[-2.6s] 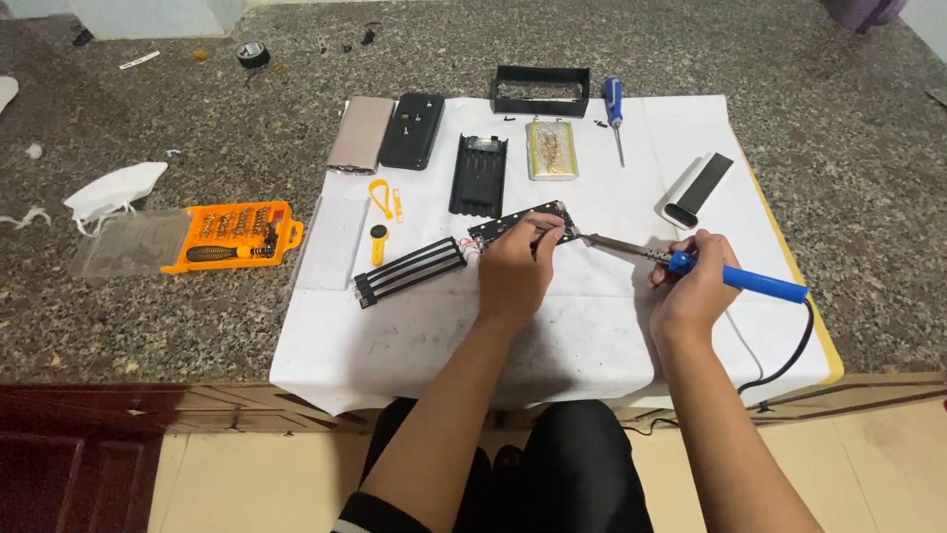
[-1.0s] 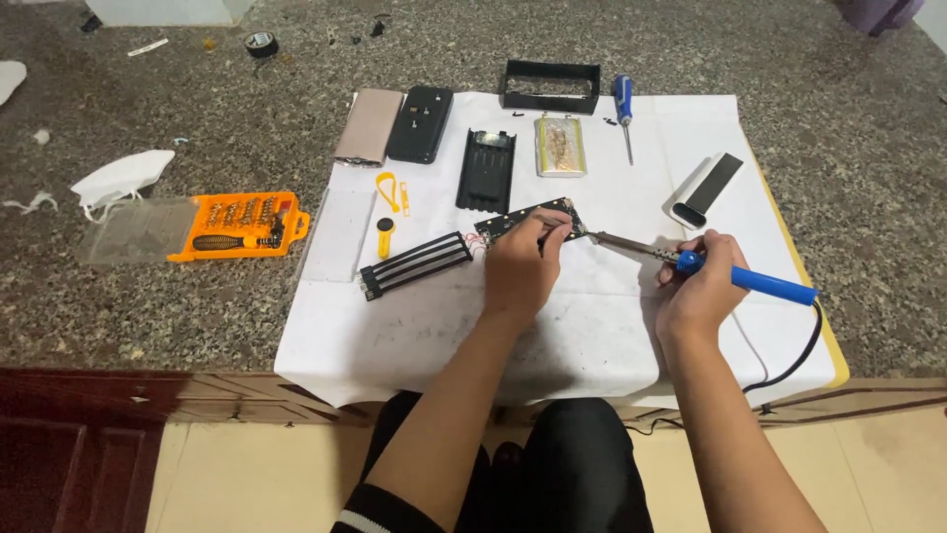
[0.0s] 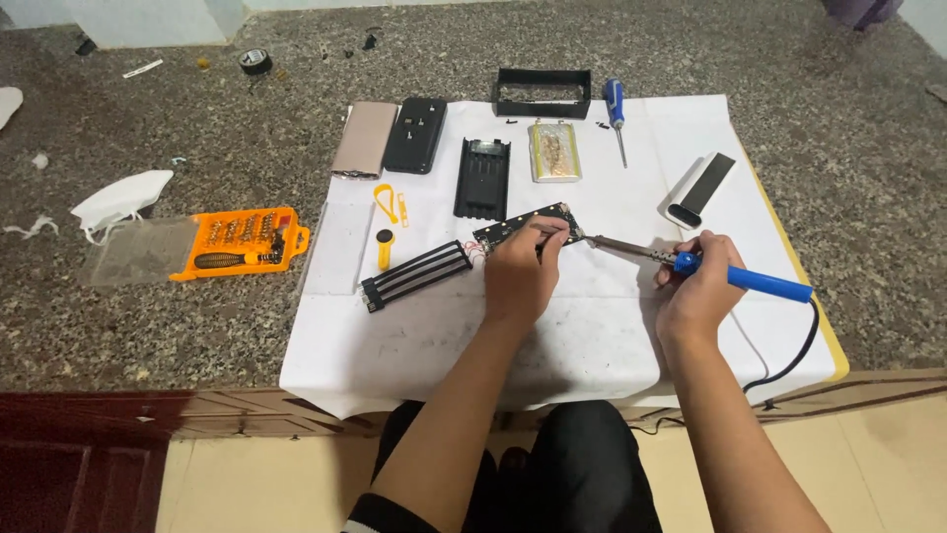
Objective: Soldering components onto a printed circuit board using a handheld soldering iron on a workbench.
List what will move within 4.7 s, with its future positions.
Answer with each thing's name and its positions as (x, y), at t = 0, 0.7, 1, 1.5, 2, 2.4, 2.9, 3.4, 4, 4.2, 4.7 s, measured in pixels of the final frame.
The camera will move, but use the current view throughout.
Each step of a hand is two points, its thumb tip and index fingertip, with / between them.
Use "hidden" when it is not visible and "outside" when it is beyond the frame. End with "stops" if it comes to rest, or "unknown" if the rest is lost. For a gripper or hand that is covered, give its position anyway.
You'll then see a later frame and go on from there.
blue-handled soldering iron: (688, 264) (690, 263) (692, 262) (696, 264) (682, 255) (671, 253) (669, 252) (664, 252) (664, 251) (668, 254) (677, 257)
right hand: (705, 233)/(685, 251) (707, 233)/(690, 251) (711, 228)/(687, 247) (728, 227)/(691, 247) (692, 224)/(680, 240) (670, 226)/(666, 238) (670, 223)/(665, 233) (662, 223)/(661, 233) (664, 223)/(660, 235) (670, 223)/(665, 236) (691, 226)/(677, 241)

